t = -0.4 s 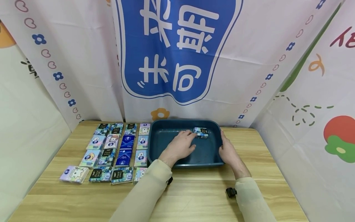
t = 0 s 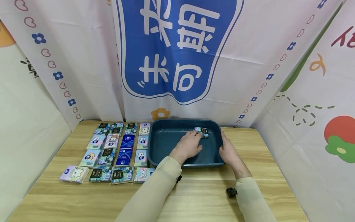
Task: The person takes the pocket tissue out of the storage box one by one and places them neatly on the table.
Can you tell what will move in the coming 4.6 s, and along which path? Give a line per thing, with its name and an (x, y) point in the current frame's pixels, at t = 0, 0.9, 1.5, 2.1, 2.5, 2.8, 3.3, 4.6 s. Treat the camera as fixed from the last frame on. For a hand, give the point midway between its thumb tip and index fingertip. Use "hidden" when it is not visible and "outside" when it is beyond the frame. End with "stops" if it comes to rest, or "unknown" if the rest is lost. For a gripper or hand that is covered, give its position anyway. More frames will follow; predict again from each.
blue floral pocket tissue pack with black label: (201, 133) (202, 134) (202, 135) (202, 137) (202, 138) (201, 141) (199, 148) (187, 154)
left hand: (197, 140) (201, 140) (202, 141) (202, 141) (203, 142) (202, 143) (198, 146) (186, 155)

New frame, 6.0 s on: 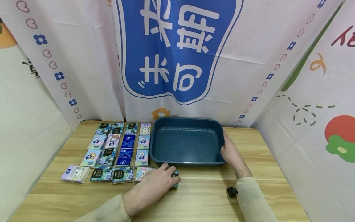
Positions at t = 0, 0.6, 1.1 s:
left hand: (170, 182) (169, 174) (139, 139)
right hand: (220, 136) (217, 133) (226, 131)

